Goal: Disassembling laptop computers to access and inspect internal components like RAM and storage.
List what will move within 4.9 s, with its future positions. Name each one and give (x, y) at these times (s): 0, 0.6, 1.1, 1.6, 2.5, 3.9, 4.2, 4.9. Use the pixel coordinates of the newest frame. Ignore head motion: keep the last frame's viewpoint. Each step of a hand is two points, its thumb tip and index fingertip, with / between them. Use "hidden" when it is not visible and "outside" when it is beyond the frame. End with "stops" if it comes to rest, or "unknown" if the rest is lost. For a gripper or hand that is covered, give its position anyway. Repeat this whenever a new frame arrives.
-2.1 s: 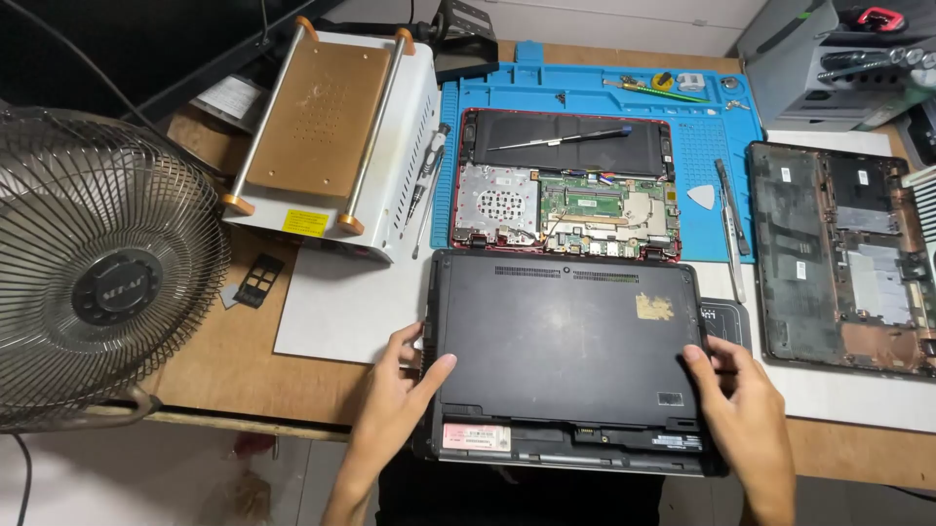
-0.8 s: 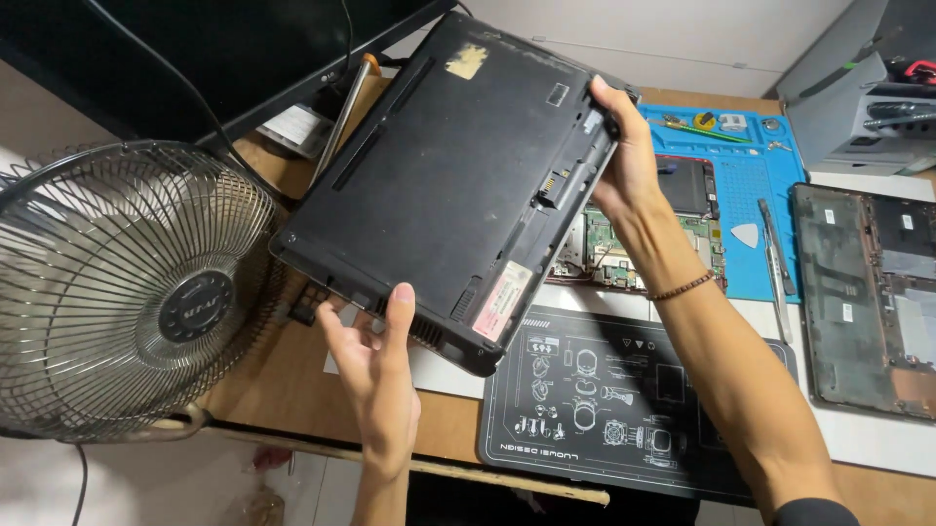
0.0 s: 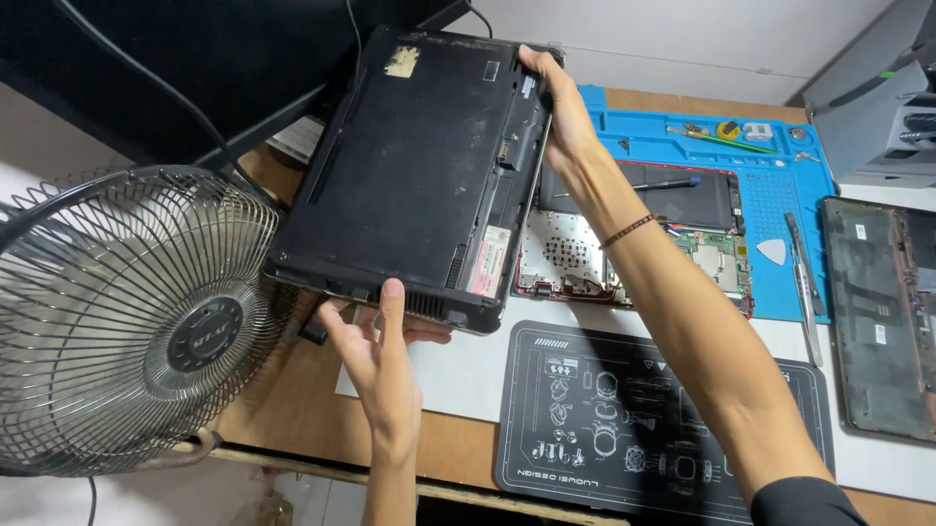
black laptop with stickers: (417, 175) (412, 174) (421, 177) (435, 187) stops
left hand: (387, 287)/(363, 277) (392, 293)/(374, 272) (408, 300)/(386, 286) (568, 329)/(563, 345) (538, 262)/(551, 223) (575, 313)/(586, 324) (579, 313)/(593, 321) (578, 321)/(601, 312)
right hand: (521, 51)/(512, 68) (513, 63)/(498, 82) (517, 97)/(499, 98) (674, 203)/(667, 189) (751, 260)/(760, 243) (634, 311)/(631, 310) stops

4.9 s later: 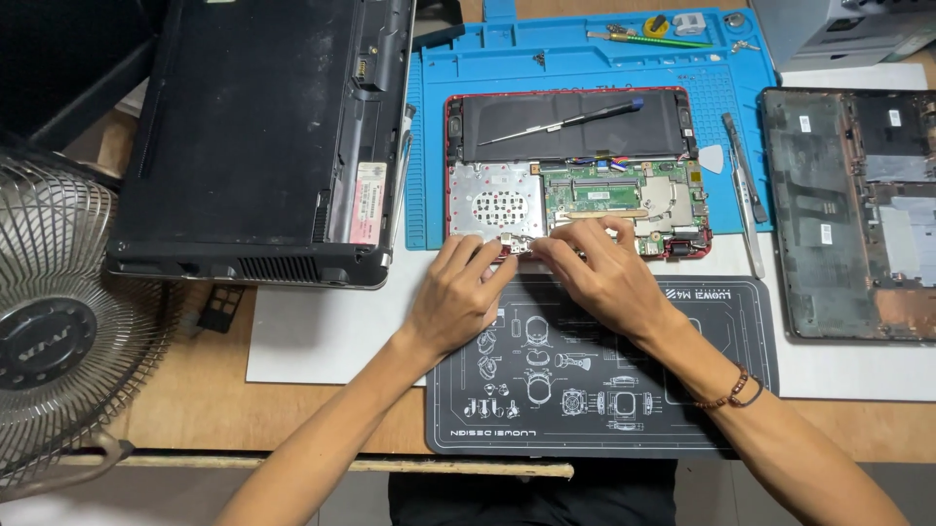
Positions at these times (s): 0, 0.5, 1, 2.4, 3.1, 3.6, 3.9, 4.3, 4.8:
left hand: (493, 269)/(517, 255) (499, 267)/(515, 261) (497, 264)/(511, 262) (500, 264)/(512, 263) (495, 265)/(525, 259) (499, 267)/(536, 255) (498, 264)/(527, 261) (503, 249)/(517, 248) (533, 259)/(553, 245)

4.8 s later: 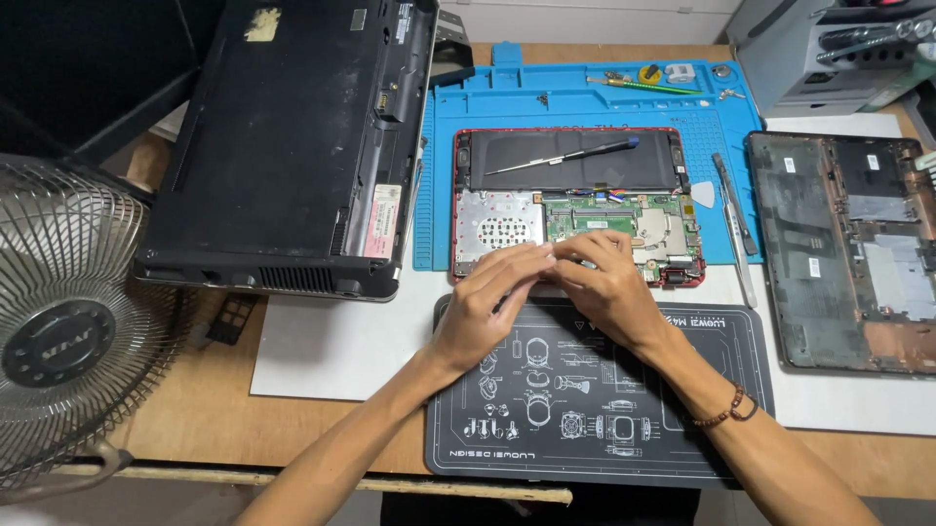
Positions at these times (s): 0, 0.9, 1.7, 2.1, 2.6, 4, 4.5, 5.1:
left hand: (537, 280)/(557, 266) (528, 269)/(534, 264) (542, 269)/(539, 272) (548, 265)/(543, 265) (529, 264)/(535, 264) (530, 232)/(558, 211) (518, 275)/(534, 258) (528, 277)/(531, 270)
right hand: (552, 272)/(552, 278) (558, 270)/(553, 268) (570, 268)/(558, 263) (571, 274)/(565, 263) (567, 289)/(562, 285) (561, 277)/(559, 262) (554, 288)/(557, 251) (557, 285)/(549, 272)

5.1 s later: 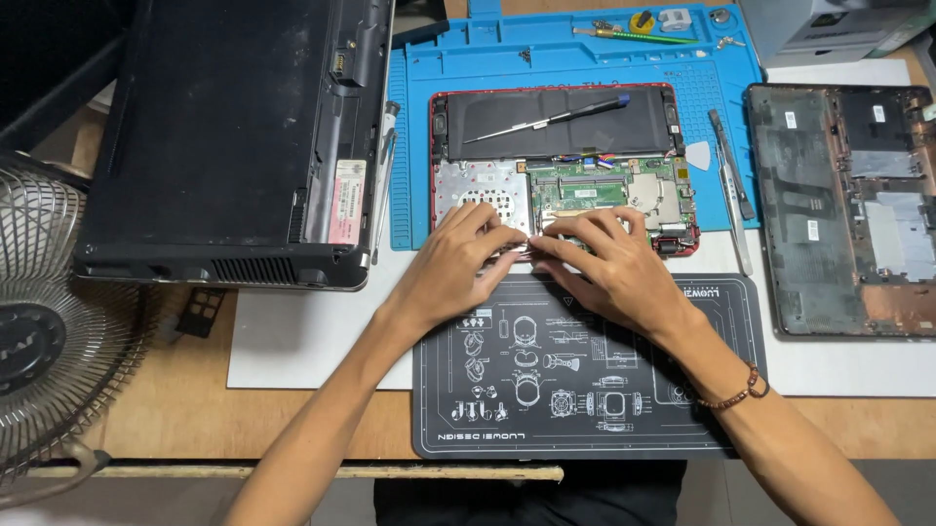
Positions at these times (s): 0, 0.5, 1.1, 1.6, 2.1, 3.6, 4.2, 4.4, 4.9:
left hand: (515, 253)/(518, 246) (495, 259)/(488, 241) (494, 250)/(492, 240) (494, 256)/(493, 248) (491, 255)/(491, 251) (508, 268)/(504, 238) stops
right hand: (546, 260)/(537, 247) (541, 264)/(527, 250) (539, 265)/(525, 248) (542, 266)/(525, 248) (542, 266)/(526, 249) (554, 244)/(566, 226) (553, 248)/(564, 200) (549, 249)/(561, 217) (554, 243)/(563, 212)

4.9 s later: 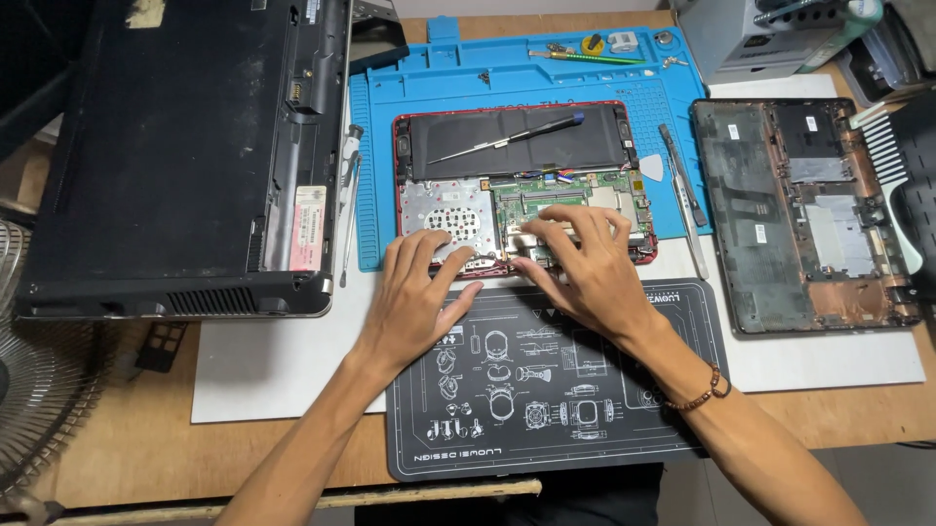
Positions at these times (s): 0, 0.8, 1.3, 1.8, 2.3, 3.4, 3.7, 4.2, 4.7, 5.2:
blue-capped precision screwdriver: (509, 142) (509, 142) (509, 142) (509, 142) (509, 142) (529, 298) (543, 327) (553, 330) stops
black laptop bottom cover: (799, 215) (799, 215) (799, 215) (799, 215) (799, 215) (799, 215) (799, 215) (799, 215) (787, 211) (818, 200)
left hand: (476, 283)/(470, 253) (416, 251)/(398, 210) (443, 269)/(413, 210) (454, 269)/(422, 214) (458, 272)/(436, 224) (427, 290)/(440, 241) (495, 286)/(500, 244) (694, 308)/(703, 293) (764, 296)/(765, 287) (701, 217)/(723, 191)
right hand: (517, 258)/(524, 228) (510, 267)/(512, 228) (509, 270)/(512, 234) (509, 270)/(513, 240) (515, 238)/(512, 223) (544, 311)/(544, 310) (563, 332)/(564, 332) (781, 348)/(780, 324) (806, 335)/(817, 320) outside

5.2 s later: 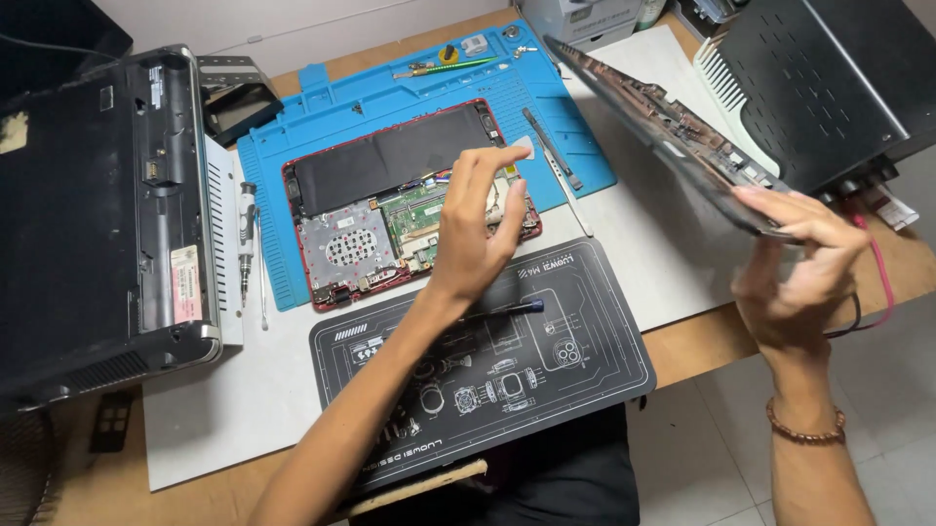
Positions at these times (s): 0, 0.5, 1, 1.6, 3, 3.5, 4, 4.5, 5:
black laptop bottom cover: (673, 139) (636, 114) (469, 133) (464, 166) (465, 157) (445, 166) (445, 173) (442, 174) (439, 168)
black access panel: hidden (584, 167) (423, 191) (425, 209) (425, 206) (417, 207) (406, 199) (409, 184) (404, 194)
left hand: (516, 185)/(527, 158) (389, 221)/(390, 179) (324, 242)/(333, 228) (334, 263)/(334, 237) (339, 267)/(330, 226) (335, 264)/(326, 228) (330, 266)/(314, 236) (334, 261)/(326, 241) (337, 264)/(329, 238)
right hand: (764, 222)/(785, 234) (790, 142)/(808, 81) (560, 111)/(567, 107) (536, 141)/(550, 135) (526, 146)/(546, 113) (464, 244)/(454, 188) (454, 232)/(443, 226) (456, 217)/(455, 216) (456, 219)/(450, 221)

